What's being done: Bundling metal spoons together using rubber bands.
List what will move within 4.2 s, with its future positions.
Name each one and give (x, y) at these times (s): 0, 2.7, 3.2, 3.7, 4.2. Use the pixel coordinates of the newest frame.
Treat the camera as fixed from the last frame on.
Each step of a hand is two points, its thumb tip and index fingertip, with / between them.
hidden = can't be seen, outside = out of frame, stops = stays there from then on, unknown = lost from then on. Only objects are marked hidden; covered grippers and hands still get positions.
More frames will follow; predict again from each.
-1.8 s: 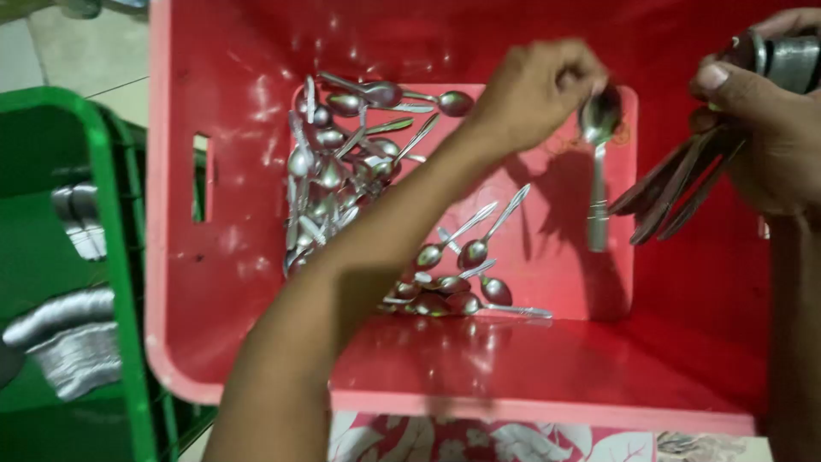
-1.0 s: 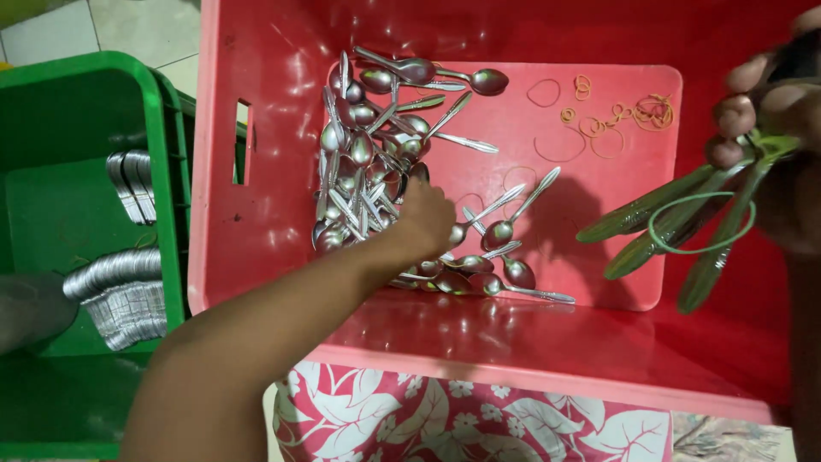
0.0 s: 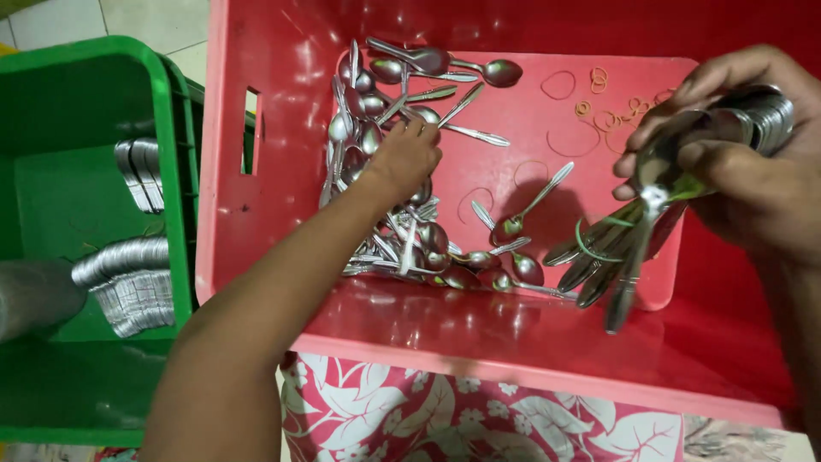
large bundle of metal spoons: (680, 186) (681, 177) (670, 166) (698, 158) (664, 173)
metal spoon: (531, 205) (531, 205) (531, 205) (523, 199) (610, 204)
left hand: (421, 169)/(424, 154) (490, 161)/(499, 134) (657, 79)/(660, 68) (492, 221)/(482, 218) (620, 127)/(623, 112)
right hand: (693, 157)/(694, 93) (696, 133)/(696, 101) (681, 142)/(705, 66) (717, 125)/(710, 60) (682, 164)/(682, 79)

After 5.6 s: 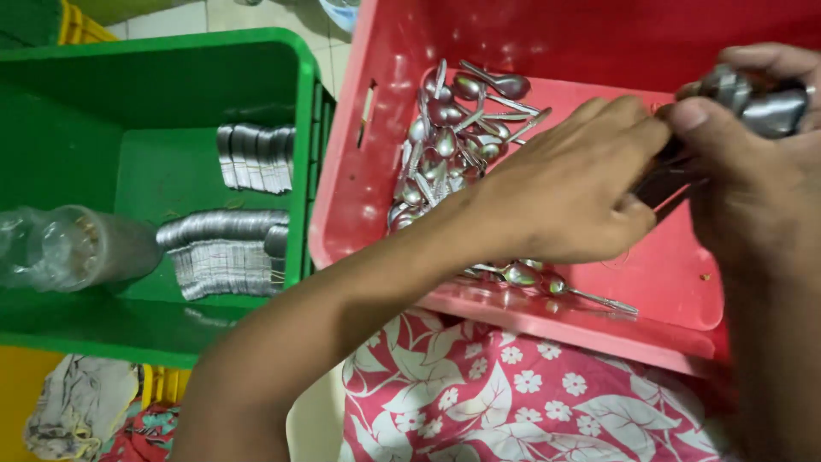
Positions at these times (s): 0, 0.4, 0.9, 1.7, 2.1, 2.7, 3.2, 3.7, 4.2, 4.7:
large bundle of metal spoons: (706, 141) (582, 177) (544, 187) (568, 181) (549, 196) (578, 183) (608, 171) (673, 152) (565, 183) (464, 158)
left hand: (625, 204)/(644, 162) (561, 215)/(536, 141) (521, 230)/(506, 225) (537, 219)/(519, 212) (537, 233)/(518, 217) (516, 238)/(512, 225) (537, 208)/(530, 208) (457, 235)/(455, 236) (584, 251)/(571, 158) (494, 156)/(483, 127)
right hand: (685, 116)/(750, 55) (607, 117)/(628, 77) (554, 161)/(568, 100) (566, 167)/(602, 120) (550, 164)/(573, 119) (595, 128)/(629, 92) (620, 122)/(676, 85) (770, 72)/outside (657, 111)/(650, 103) (558, 134)/(546, 141)

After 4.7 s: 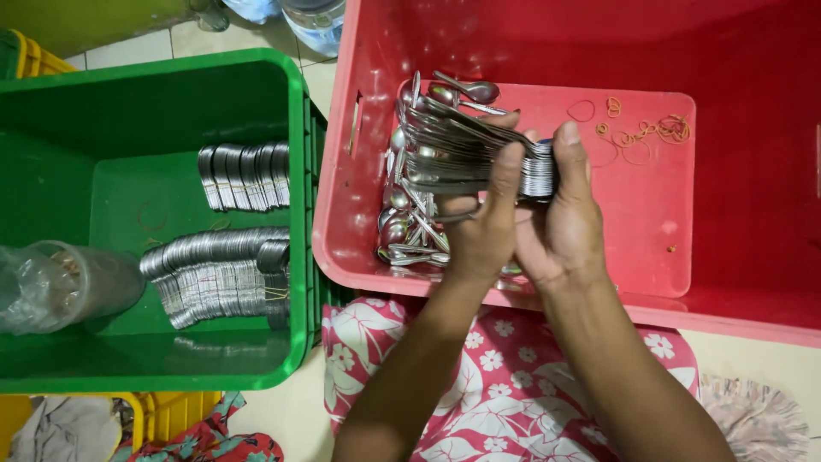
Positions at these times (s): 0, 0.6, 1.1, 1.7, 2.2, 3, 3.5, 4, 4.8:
large bundle of metal spoons: (485, 160) (472, 150) (467, 164) (481, 160) (466, 180) (461, 189) (462, 185) (461, 187) (436, 192)
left hand: (520, 154)/(506, 129) (501, 149)/(509, 145) (479, 149)/(506, 126) (502, 144)/(491, 204) (471, 137)/(501, 155) (456, 142)/(475, 130) (486, 167)/(495, 150) (493, 173)/(478, 166) (457, 137)/(469, 190)
right hand: (567, 137)/(556, 144) (515, 193)/(520, 202) (491, 215)/(466, 200) (512, 202)/(494, 202) (453, 269)/(455, 258) (424, 287)/(434, 258) (447, 275)/(443, 267) (449, 273)/(453, 271) (424, 303)/(437, 276)

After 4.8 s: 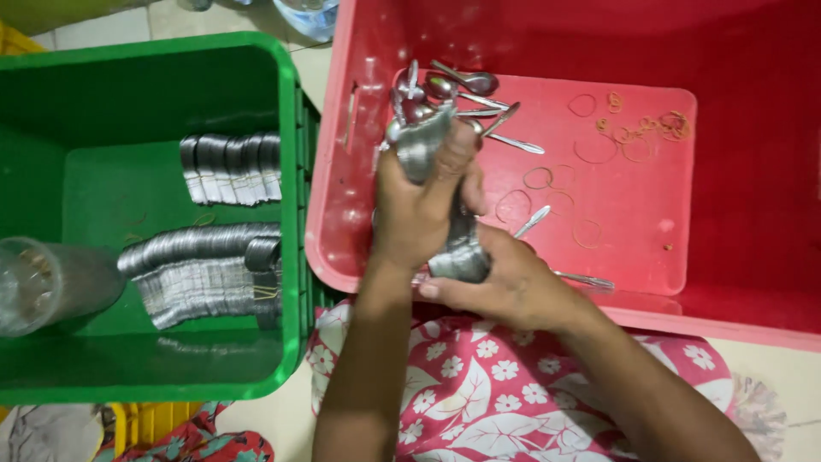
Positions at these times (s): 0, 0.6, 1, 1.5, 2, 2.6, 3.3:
large bundle of metal spoons: (443, 186) (473, 166) (383, 149) (402, 144) (491, 152) (537, 176) (567, 241)
yellow rubber band: hidden hidden hidden (609, 110) (545, 163) (650, 164) (564, 211)
left hand: (470, 129)/(480, 186) (523, 172)/(533, 209) (418, 136)/(444, 135) (435, 136)/(456, 135) (534, 175)/(530, 148) (569, 208)/(574, 209) (585, 286)/(581, 285)
right hand: (426, 301)/(440, 272) (551, 284)/(513, 266) (650, 133)/(644, 132) (617, 109)/(618, 104) (559, 177)/(555, 169) (639, 178)/(625, 125) (556, 251)/(551, 223)

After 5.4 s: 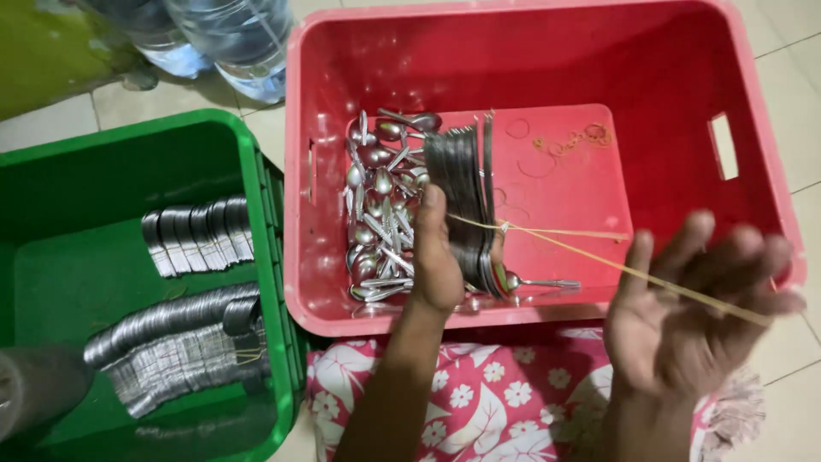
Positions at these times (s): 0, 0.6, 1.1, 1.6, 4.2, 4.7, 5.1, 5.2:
large bundle of metal spoons: (464, 205) (560, 283) (444, 208) (508, 236) (67, 336) (141, 322) (194, 328) (182, 333)
yellow rubber band: (577, 250) (516, 253) (508, 296) (566, 182) (94, 319) hidden hidden hidden
left hand: (432, 193)/(488, 205) (541, 287)/(514, 304) (410, 206)/(432, 246) (493, 255)/(489, 230) (103, 333)/(89, 321) (132, 335)/(136, 329) (195, 386)/(186, 367) (177, 372)/(168, 365)
right hand: (799, 302)/(787, 248) (493, 213)/(488, 206) (659, 394)/(633, 433) (538, 254)/(522, 159) unknown

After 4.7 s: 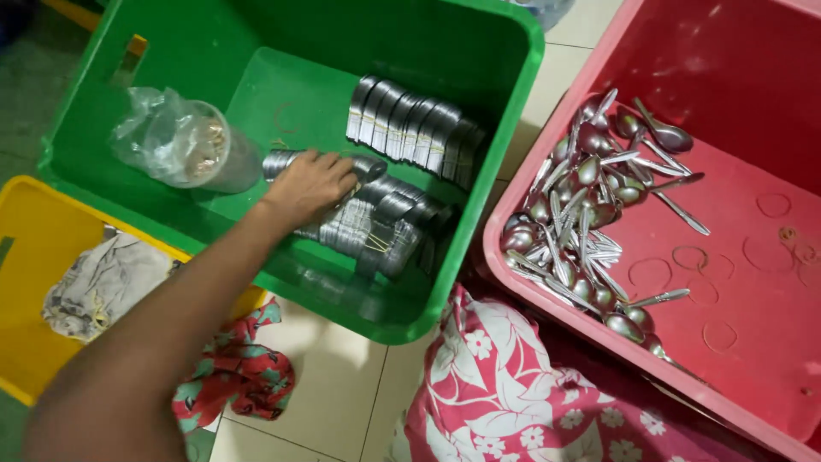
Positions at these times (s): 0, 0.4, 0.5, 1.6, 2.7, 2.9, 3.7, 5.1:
large bundle of metal spoons: (353, 180) (367, 206) (363, 205) (389, 210) stops
small bunch of metal spoons: hidden hidden hidden (758, 249) outside hidden hidden outside
left hand: (339, 186)/(344, 183) (343, 251)/(343, 232) (343, 233)/(336, 223) (657, 227)/(645, 207) outside/(811, 262) (795, 273)/(818, 254) (809, 323)/(810, 325) (631, 248)/(654, 215)

